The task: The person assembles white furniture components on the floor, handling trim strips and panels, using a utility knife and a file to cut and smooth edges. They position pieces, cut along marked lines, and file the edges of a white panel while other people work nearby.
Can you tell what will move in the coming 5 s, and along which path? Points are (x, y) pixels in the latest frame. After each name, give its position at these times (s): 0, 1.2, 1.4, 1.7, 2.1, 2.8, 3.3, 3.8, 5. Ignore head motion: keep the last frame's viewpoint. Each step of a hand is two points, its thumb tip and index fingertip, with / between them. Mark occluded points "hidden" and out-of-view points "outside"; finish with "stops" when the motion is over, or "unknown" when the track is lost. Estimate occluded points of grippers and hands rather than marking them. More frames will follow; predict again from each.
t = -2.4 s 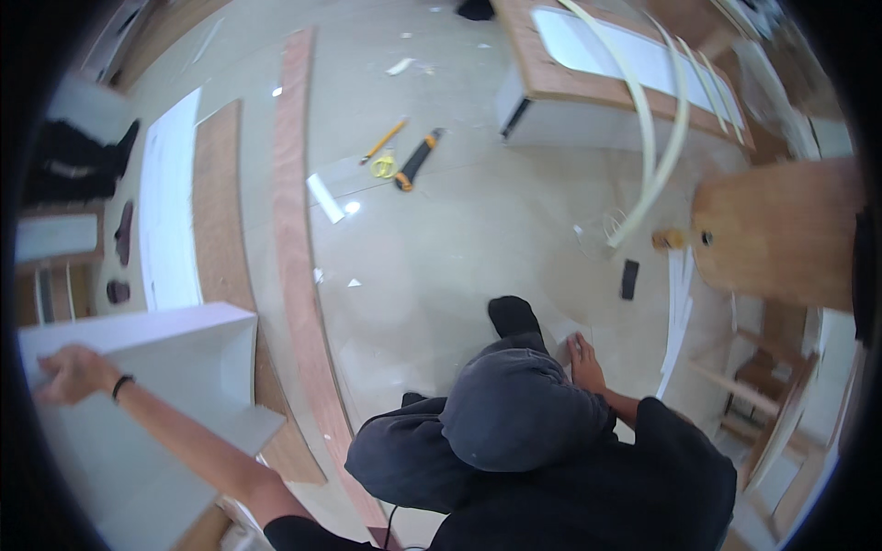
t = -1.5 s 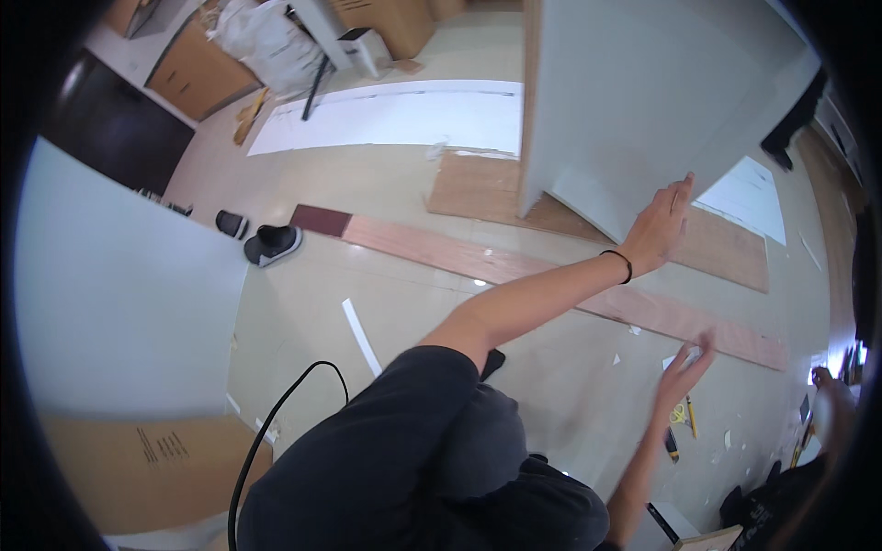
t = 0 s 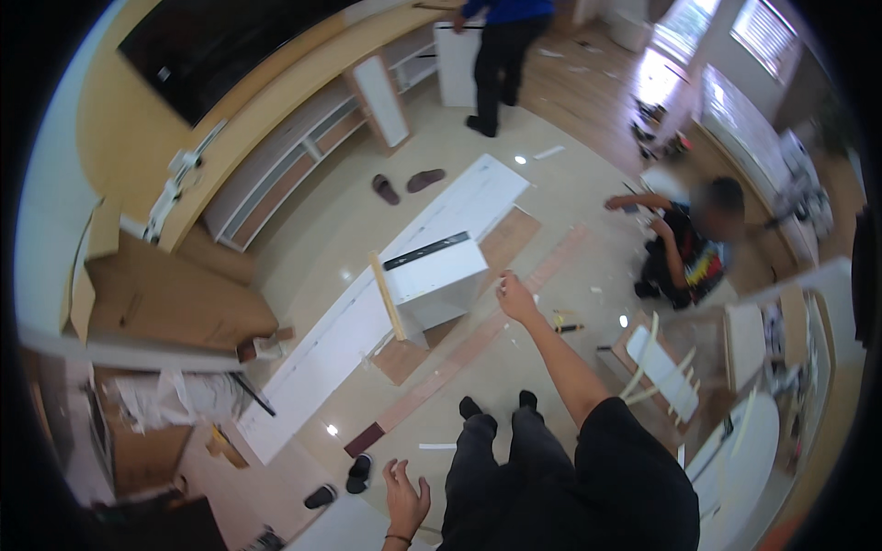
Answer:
left hand: (422, 479)/(408, 464) (483, 224)/(480, 223) (485, 169)/(483, 170) (513, 85)/(512, 85) (560, 71)/(554, 74) (622, 62)/(618, 61) (592, 79)/(593, 80) (610, 88)/(608, 89) (637, 99)/(641, 108)
right hand: (499, 290)/(502, 282) (617, 265)/(617, 265) (605, 260)/(605, 264) (603, 249)/(601, 255) (617, 192)/(615, 199) (652, 156)/(651, 160) (686, 128)/(685, 130) (630, 77)/(629, 78) (612, 136)/(610, 139)

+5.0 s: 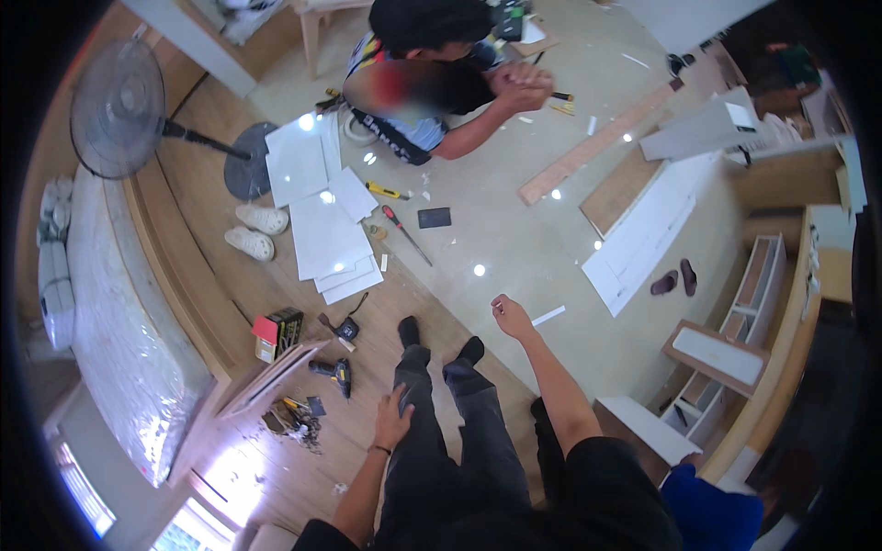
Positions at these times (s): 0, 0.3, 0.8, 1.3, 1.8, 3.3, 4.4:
metal file with red and black handle: (405, 234) (405, 234) (405, 234) (405, 234) (407, 237) (382, 417) (681, 369)
left hand: (408, 408)/(400, 389) (419, 426)/(392, 405) (402, 420)/(377, 400) (392, 421)/(365, 401) (390, 412)/(363, 395) (332, 421)/(315, 401) (627, 382)/(595, 382)
right hand: (495, 315)/(494, 312) (456, 316)/(456, 314) (425, 336)/(426, 334) (428, 263)/(432, 252) (429, 266)/(435, 257) (534, 444)/(548, 426) (748, 336)/(749, 330)

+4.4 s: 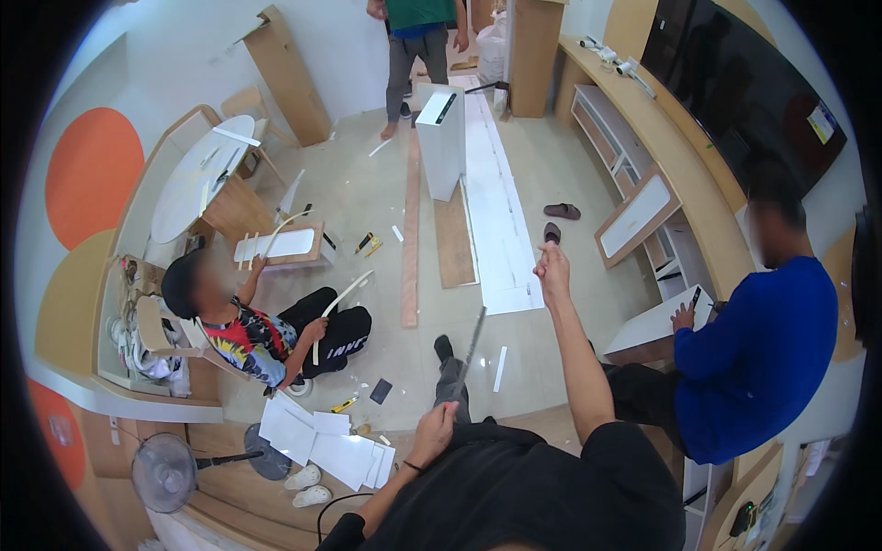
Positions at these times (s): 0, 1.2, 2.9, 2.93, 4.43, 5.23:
white drawer with black slide rail: (441, 138) (441, 138) (441, 138) (441, 138) (441, 138) (463, 134)
metal file with red and black handle: (466, 365) (370, 175) (324, 80) (327, 79) (327, 141) (308, 180)
left hand: (453, 401)/(451, 413) (381, 195)/(383, 213) (318, 82)/(316, 92) (320, 80)/(317, 91) (382, 117)/(385, 120) (421, 171)/(431, 165)
right hand: (537, 255)/(534, 250) (442, 178)/(443, 179) (338, 63)/(338, 70) (334, 67)/(333, 76) (328, 132)/(320, 140) (317, 171)/(315, 178)

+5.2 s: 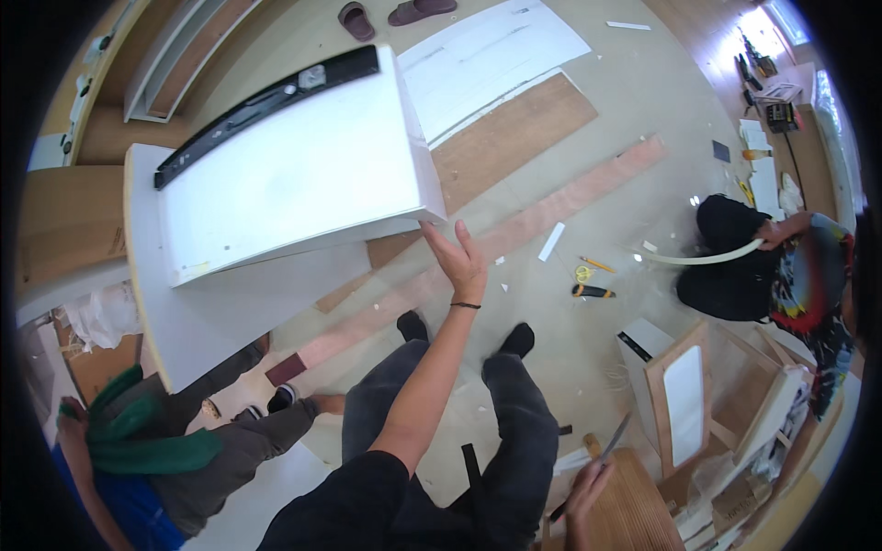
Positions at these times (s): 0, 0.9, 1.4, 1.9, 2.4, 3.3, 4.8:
white drawer with black slide rail: (283, 200) (271, 179) (271, 179) (289, 199) (291, 191) (293, 171) (288, 164)
metal file with red and black handle: (595, 466) (486, 189) (465, 209) (449, 232) (473, 205) (478, 216) (446, 262)
left hand: (461, 224)/(420, 216) (414, 136)/(346, 156) (415, 235)/(361, 243) (433, 192)/(407, 175) (349, 311)/(329, 317) (305, 283)/(296, 275) (270, 279)/(262, 273)
right hand: (591, 465)/(597, 457) (453, 200)/(456, 174) (456, 222)/(449, 210) (445, 231)/(445, 220) (462, 205)/(455, 203) (421, 208)/(450, 202) (391, 308)/(430, 270)

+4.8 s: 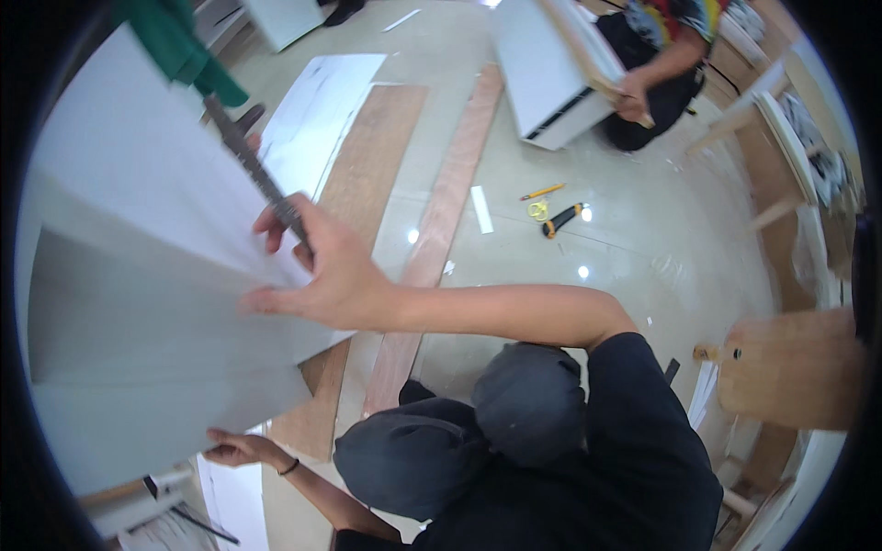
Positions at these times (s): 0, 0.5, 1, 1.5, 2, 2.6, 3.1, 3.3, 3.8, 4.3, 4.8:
white drawer with black slide rail: (165, 296) (191, 288) (180, 319) (174, 336) (176, 327) (173, 326) (165, 330) (170, 325) (177, 331) (171, 316) (180, 325)
metal file with red and black handle: (269, 193) (373, 218) (435, 282) (361, 239) (297, 176) (328, 122) (363, 288) (363, 283) (326, 258) (361, 314) (359, 327)
left hand: (206, 432)/(201, 432) (214, 376)/(174, 370) (177, 272)/(143, 268) (224, 221)/(174, 223) (229, 215)/(200, 212) (242, 219)/(211, 217) (207, 208)/(156, 228) (199, 211)/(155, 235) (179, 173)/(150, 199) (179, 162)/(137, 178) (193, 161)/(137, 179)
right hand: (245, 316)/(265, 228) (368, 222)/(371, 217) (419, 275)/(414, 278) (338, 241)/(350, 243) (271, 129)/(261, 140) unknown

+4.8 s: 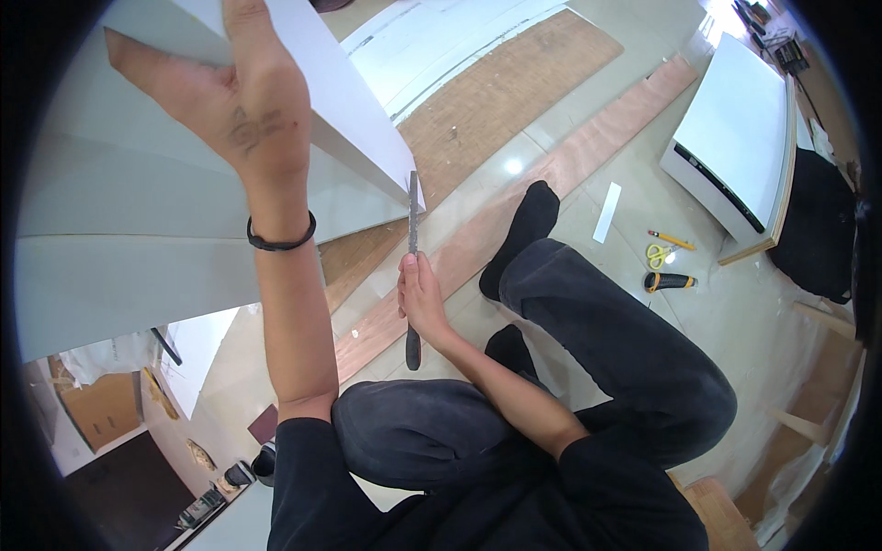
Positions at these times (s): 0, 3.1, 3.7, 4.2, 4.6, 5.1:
white drawer with black slide rail: (200, 179) (230, 236) (238, 230) (245, 225) (251, 221) (240, 232)
metal file with red and black handle: (413, 266) (411, 270) (419, 262) (419, 269) (422, 250) (395, 270)
right hand: (412, 254)/(402, 273) (413, 239)/(408, 250) (414, 235)/(410, 246) (420, 257)/(408, 267) (421, 225)/(419, 235) (396, 256)/(387, 270)

